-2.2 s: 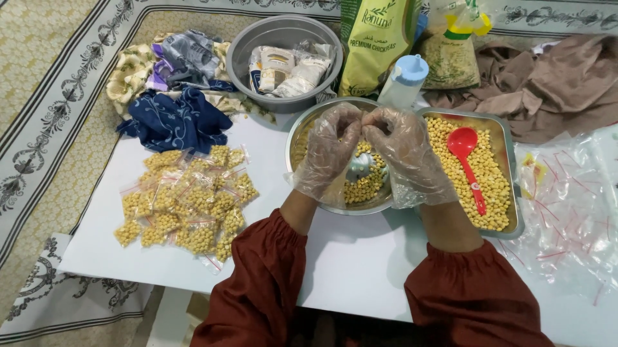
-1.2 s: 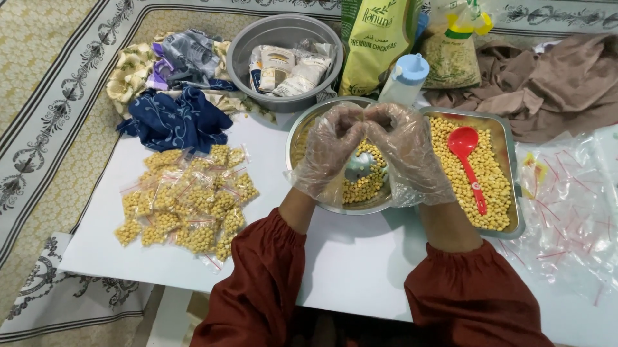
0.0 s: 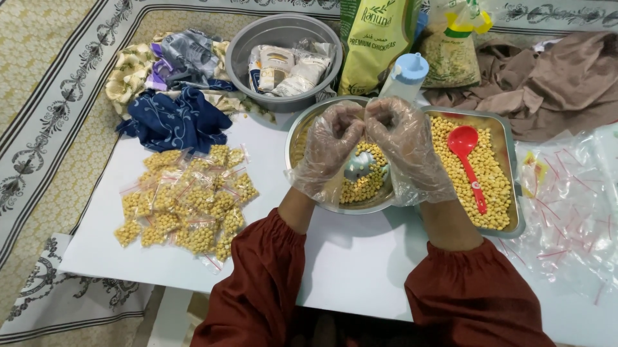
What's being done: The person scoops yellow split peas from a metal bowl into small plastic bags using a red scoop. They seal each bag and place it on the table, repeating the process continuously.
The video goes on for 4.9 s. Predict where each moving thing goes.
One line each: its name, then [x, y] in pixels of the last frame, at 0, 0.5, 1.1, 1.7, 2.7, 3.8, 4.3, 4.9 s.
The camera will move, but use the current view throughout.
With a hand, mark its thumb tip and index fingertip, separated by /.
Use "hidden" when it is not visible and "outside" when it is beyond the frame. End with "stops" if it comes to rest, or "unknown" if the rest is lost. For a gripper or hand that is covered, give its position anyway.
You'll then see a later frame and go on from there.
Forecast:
small clear zip bag: [364, 121] [367, 121] [365, 121] [359, 125] [360, 132] [363, 128] [357, 129] [347, 125]
left hand: [362, 125]/[362, 109] [367, 125]/[366, 120] [366, 124]/[362, 127] [364, 127]/[362, 127] [353, 127]/[352, 127] [374, 132]/[369, 115] [371, 129]/[362, 118] [357, 112]/[351, 116]
right hand: [370, 121]/[369, 108] [371, 121]/[374, 104] [363, 126]/[368, 107] [356, 129]/[361, 111] [374, 151]/[363, 131] [367, 129]/[372, 132] [386, 115]/[382, 105] [341, 139]/[358, 129]

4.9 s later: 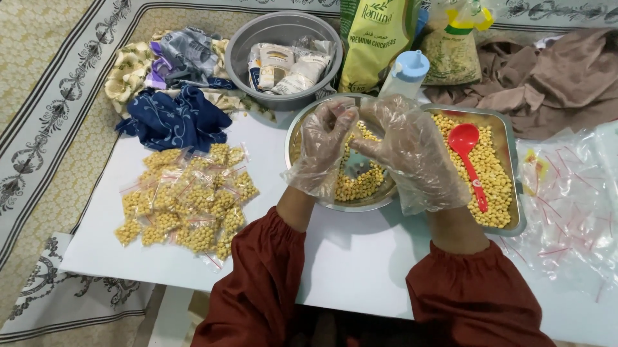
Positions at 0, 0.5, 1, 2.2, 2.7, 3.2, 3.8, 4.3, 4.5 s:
small clear zip bag: [348, 121] [344, 119] [327, 119] [350, 133] [350, 147] [340, 136] [354, 153] [333, 140] [343, 146]
left hand: [357, 108]/[351, 112] [342, 103]/[341, 106] [339, 105]/[328, 100] [351, 136]/[342, 133] [350, 147]/[350, 140] [322, 138]/[328, 129] [355, 160]/[355, 150] [335, 137]/[327, 136] [346, 145]/[342, 137]
right hand: [341, 136]/[359, 125] [364, 122]/[360, 126] [372, 152]/[372, 137] [365, 149]/[364, 136] [371, 145]/[367, 147] [350, 162]/[353, 159] [360, 144]/[361, 129] [369, 146]/[365, 149] [365, 154]/[364, 158]

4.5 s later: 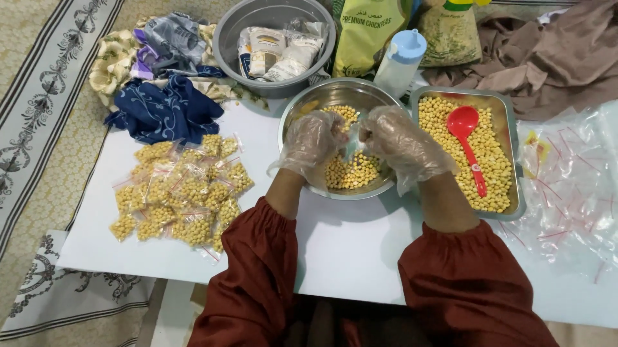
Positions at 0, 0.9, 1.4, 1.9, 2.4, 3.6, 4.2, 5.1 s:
small clear zip bag: [341, 131] [334, 120] [347, 121] [340, 126] [336, 114] [331, 117] [347, 124] [351, 123]
left hand: [343, 130]/[339, 122] [341, 121]/[332, 114] [352, 130]/[347, 118] [347, 133]/[340, 120] [343, 119]/[336, 106] [337, 117]/[328, 108] [353, 133]/[354, 121] [349, 110]/[349, 111]
right hand: [362, 139]/[361, 143] [349, 149]/[353, 139] [361, 132]/[367, 116] [368, 123]/[366, 125] [365, 150]/[365, 121] [340, 152]/[348, 151] [363, 123]/[371, 101] [360, 123]/[355, 115]

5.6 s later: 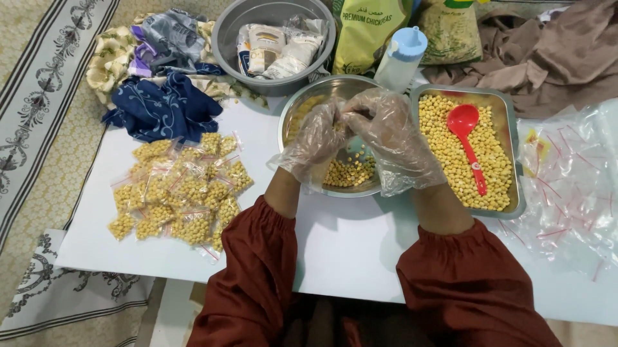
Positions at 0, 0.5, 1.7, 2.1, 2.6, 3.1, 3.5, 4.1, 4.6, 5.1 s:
small clear zip bag: [342, 120] [327, 111] [340, 122] [352, 131] [329, 115] [350, 131] [347, 123] stops
left hand: [359, 127]/[350, 117] [335, 87]/[326, 97] [334, 118]/[330, 118] [360, 142]/[352, 134] [331, 151]/[319, 104] [366, 140]/[346, 138] [361, 134]/[346, 130] [353, 128]/[351, 117] [354, 133]/[350, 121] [362, 131]/[356, 119]
right hand: [346, 115]/[342, 110] [334, 156]/[327, 146] [350, 140]/[355, 154] [352, 112]/[347, 115] [343, 148]/[337, 152] [361, 120]/[364, 108] [353, 124]/[352, 111] [342, 137]/[350, 124] [358, 136]/[354, 123] [356, 136]/[351, 129]

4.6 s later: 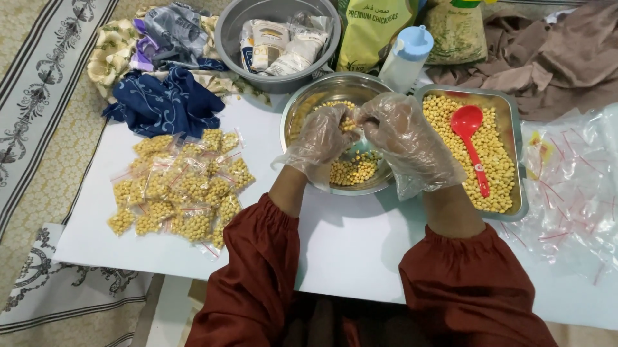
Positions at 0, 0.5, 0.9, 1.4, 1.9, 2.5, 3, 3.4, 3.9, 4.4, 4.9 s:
small clear zip bag: [350, 121] [350, 122] [358, 123] [358, 123] [358, 123] [359, 118] [365, 116] [355, 117] [367, 116] stops
left hand: [355, 134]/[351, 121] [363, 132]/[357, 120] [368, 123]/[361, 124] [356, 108]/[355, 113] [354, 105]/[352, 113] [369, 128]/[367, 115] [368, 128]/[364, 122] [373, 133]/[367, 119] [361, 113]/[363, 125] [371, 131]/[372, 116] [371, 132]/[363, 127]
right hand: [360, 136]/[356, 123] [357, 136]/[353, 130] [367, 118]/[358, 116] [375, 115]/[370, 112] [395, 100]/[370, 102] [364, 112]/[361, 105] [381, 107]/[369, 100] [368, 114]/[357, 105] [382, 107]/[372, 101] [387, 105]/[375, 101] [390, 109]/[376, 100]

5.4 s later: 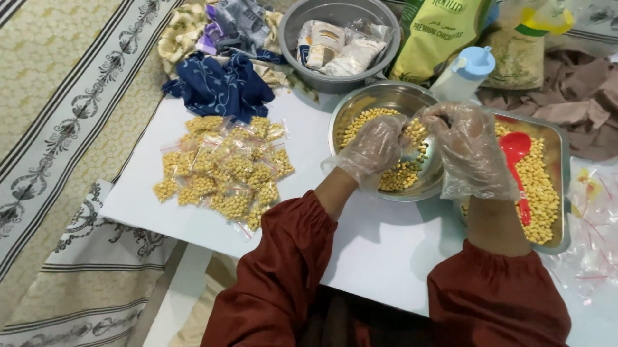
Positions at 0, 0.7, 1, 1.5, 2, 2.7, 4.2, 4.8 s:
small clear zip bag: [415, 131] [232, 120] [221, 128] stops
small clear zip bag with red strip: hidden hidden hidden hidden hidden outside [447, 105] [426, 108]
left hand: [409, 137]/[406, 125] [222, 124]/[221, 115] [221, 133]/[213, 128] [316, 135]/[313, 128] [570, 194]/[578, 189] outside/[617, 243] [422, 103]/[420, 104] [423, 93]/[419, 96]
right hand: [425, 122]/[421, 120] [241, 103]/[240, 104] [238, 116]/[238, 115] [383, 114]/[382, 110] outside outside [485, 97]/[480, 89] [430, 100]/[430, 95]

